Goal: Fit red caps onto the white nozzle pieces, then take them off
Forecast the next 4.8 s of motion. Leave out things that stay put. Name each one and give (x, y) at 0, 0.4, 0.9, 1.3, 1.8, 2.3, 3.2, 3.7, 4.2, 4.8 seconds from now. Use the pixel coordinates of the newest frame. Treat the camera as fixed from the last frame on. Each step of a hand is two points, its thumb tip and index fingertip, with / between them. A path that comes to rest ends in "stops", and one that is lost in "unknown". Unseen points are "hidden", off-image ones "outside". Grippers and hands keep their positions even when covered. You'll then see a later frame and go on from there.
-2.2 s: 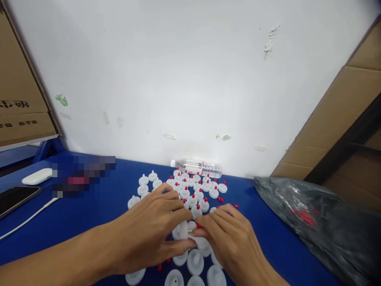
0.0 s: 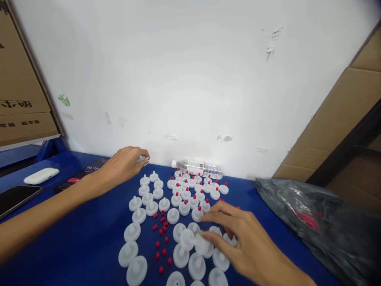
white plastic nozzle piece: (142, 160) (138, 166) (129, 181) (127, 180) (130, 183) hidden hidden hidden hidden hidden
white plastic nozzle piece: (202, 243) (205, 242) (214, 214) (210, 220) (209, 223) (209, 220) stops
white plastic nozzle piece: (187, 239) (187, 239) (187, 239) (187, 239) (187, 239) (187, 239) (157, 191) (150, 179) (148, 185) (148, 188)
left hand: (146, 161)/(147, 161) (135, 167)/(136, 169) (126, 178)/(131, 180) (122, 178)/(129, 177) (130, 180)/(132, 180) (146, 171)/(145, 176) (171, 187)/(170, 191) (152, 176)/(151, 181) (148, 177)/(147, 184) (151, 179)/(150, 185)
right hand: (204, 232)/(198, 221) (195, 243)/(191, 241) (219, 207)/(218, 211) (213, 212)/(210, 216) (210, 213)/(207, 215) (211, 213)/(207, 214) (211, 212)/(206, 213) (214, 210)/(210, 213) (216, 209)/(211, 213) (224, 199)/(218, 197)

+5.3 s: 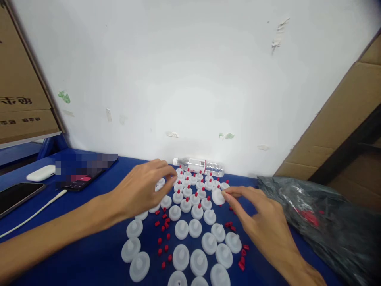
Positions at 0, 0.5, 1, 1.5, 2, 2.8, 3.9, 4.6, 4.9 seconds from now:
white plastic nozzle piece: (218, 196) (189, 219) (172, 208) (158, 172) (169, 186) (169, 191) hidden hidden hidden
white plastic nozzle piece: (207, 203) (207, 203) (207, 203) (207, 203) (207, 203) (209, 201) (171, 216) (167, 171) (167, 166)
left hand: (175, 179)/(176, 181) (191, 233)/(196, 212) (188, 211)/(172, 232) (172, 173)/(172, 173) (174, 186)/(172, 187) (176, 177)/(175, 179) (188, 207)/(155, 238) (175, 165)/(173, 169) (172, 163)/(170, 166)
right hand: (227, 197)/(224, 196) (206, 222)/(198, 220) (243, 197)/(234, 194) (226, 206)/(217, 200) (218, 209)/(208, 204) (218, 209)/(206, 199) (218, 198)/(203, 202) (211, 200)/(207, 199) (213, 196)/(202, 189)

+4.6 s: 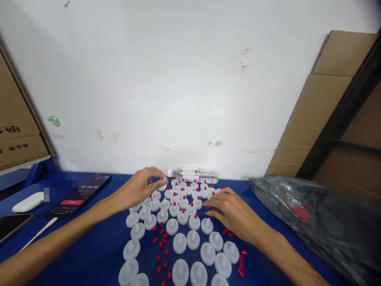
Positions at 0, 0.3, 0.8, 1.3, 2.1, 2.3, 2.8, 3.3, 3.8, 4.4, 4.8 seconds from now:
white plastic nozzle piece: (198, 203) (198, 203) (203, 208) (197, 203) (193, 213) (196, 212) (167, 173) (162, 173) (161, 180) stops
white plastic nozzle piece: hidden hidden hidden hidden hidden hidden hidden (212, 199) (212, 200) (199, 196) (197, 204)
left hand: (169, 179)/(168, 182) (167, 176)/(166, 179) (167, 184)/(166, 181) (207, 219)/(204, 205) (206, 197)/(182, 222) (213, 208)/(186, 218) (177, 172)/(173, 181) (167, 170)/(166, 173) (167, 178)/(163, 179) (200, 205)/(201, 189) (199, 211)/(194, 204)
right hand: (207, 209)/(203, 209) (209, 205)/(198, 199) (213, 206)/(198, 205) (209, 203)/(205, 203) (210, 206)/(202, 208) (209, 205)/(202, 208) (213, 200)/(206, 201) (215, 196)/(209, 193) (219, 196)/(209, 195) (212, 200)/(205, 198) (208, 204)/(199, 202)

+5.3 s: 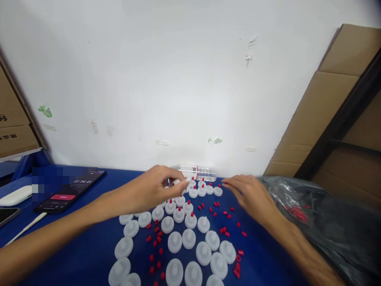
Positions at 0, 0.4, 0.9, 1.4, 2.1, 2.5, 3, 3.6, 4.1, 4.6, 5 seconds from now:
white plastic nozzle piece: (180, 185) (167, 168) (150, 171) (146, 177) (145, 178) (145, 178) (145, 178) (145, 178) (145, 178) (145, 178) hidden
white plastic nozzle piece: (218, 191) (217, 191) (217, 192) (217, 187) (189, 211) (161, 171) (132, 160) (129, 181) stops
white plastic nozzle piece: hidden hidden hidden hidden hidden hidden hidden (187, 207) (184, 211) (176, 218) (164, 170)
left hand: (188, 184)/(178, 199) (176, 168)/(175, 169) (152, 168)/(152, 170) (151, 170)/(150, 171) (189, 219)/(191, 210) (171, 174)/(167, 179) (136, 164)/(135, 166) (152, 170)/(145, 172) (186, 219)/(182, 209) (193, 208)/(163, 237) (176, 170)/(177, 176)
right hand: (227, 184)/(222, 182) (210, 201)/(206, 197) (218, 191)/(212, 187) (225, 185)/(221, 187) (202, 206)/(200, 217) (228, 184)/(224, 187) (205, 201)/(198, 199) (196, 204)/(193, 206) (195, 213)/(188, 206) (230, 194)/(216, 192) (218, 191)/(210, 187)

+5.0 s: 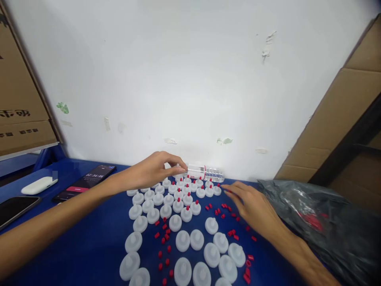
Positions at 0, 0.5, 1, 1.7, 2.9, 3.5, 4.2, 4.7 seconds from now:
white plastic nozzle piece: (174, 168) (156, 165) (163, 182) (162, 187) (163, 190) hidden hidden hidden
white plastic nozzle piece: (217, 191) (217, 191) (217, 191) (217, 191) (217, 191) (217, 190) (211, 212) (242, 178)
small red cap: hidden hidden hidden hidden (218, 186) (218, 185) (203, 205) hidden
left hand: (187, 168)/(186, 174) (163, 171)/(161, 173) (166, 182)/(165, 182) (162, 185)/(161, 187) (163, 186)/(169, 186) (173, 174)/(172, 176) (206, 208)/(198, 216) (198, 190)/(181, 207)
right hand: (228, 192)/(219, 188) (217, 204)/(210, 200) (217, 204)/(209, 200) (218, 202)/(210, 200) (220, 199)/(211, 195) (223, 196)/(214, 191) (209, 212)/(203, 203) (239, 182)/(234, 177)

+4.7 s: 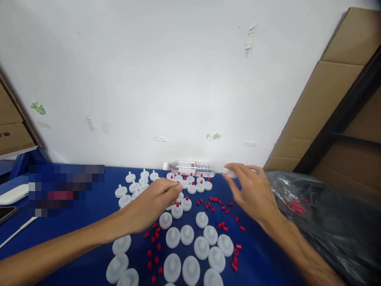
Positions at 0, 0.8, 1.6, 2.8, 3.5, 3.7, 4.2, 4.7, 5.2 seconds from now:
white plastic nozzle piece: (229, 172) (222, 195) stops
white plastic nozzle piece: hidden hidden (225, 180) hidden (220, 209) (220, 209) (220, 209) (229, 202) (224, 204)
white plastic nozzle piece: (186, 204) (186, 204) (186, 204) (196, 208) (217, 190) (204, 205) stops
left hand: (185, 187)/(169, 205) (176, 208)/(174, 209) (187, 203)/(174, 217) (183, 206)/(183, 215) (186, 209)/(187, 212) (183, 201)/(186, 204) (181, 199)/(183, 206) stops
right hand: (227, 177)/(222, 171) (220, 184)/(221, 187) (220, 182)/(219, 178) (192, 215)/(190, 203) (215, 191)/(216, 188) (210, 202)/(214, 203) (218, 204)/(222, 206) (228, 195)/(231, 202) (223, 199)/(225, 206)

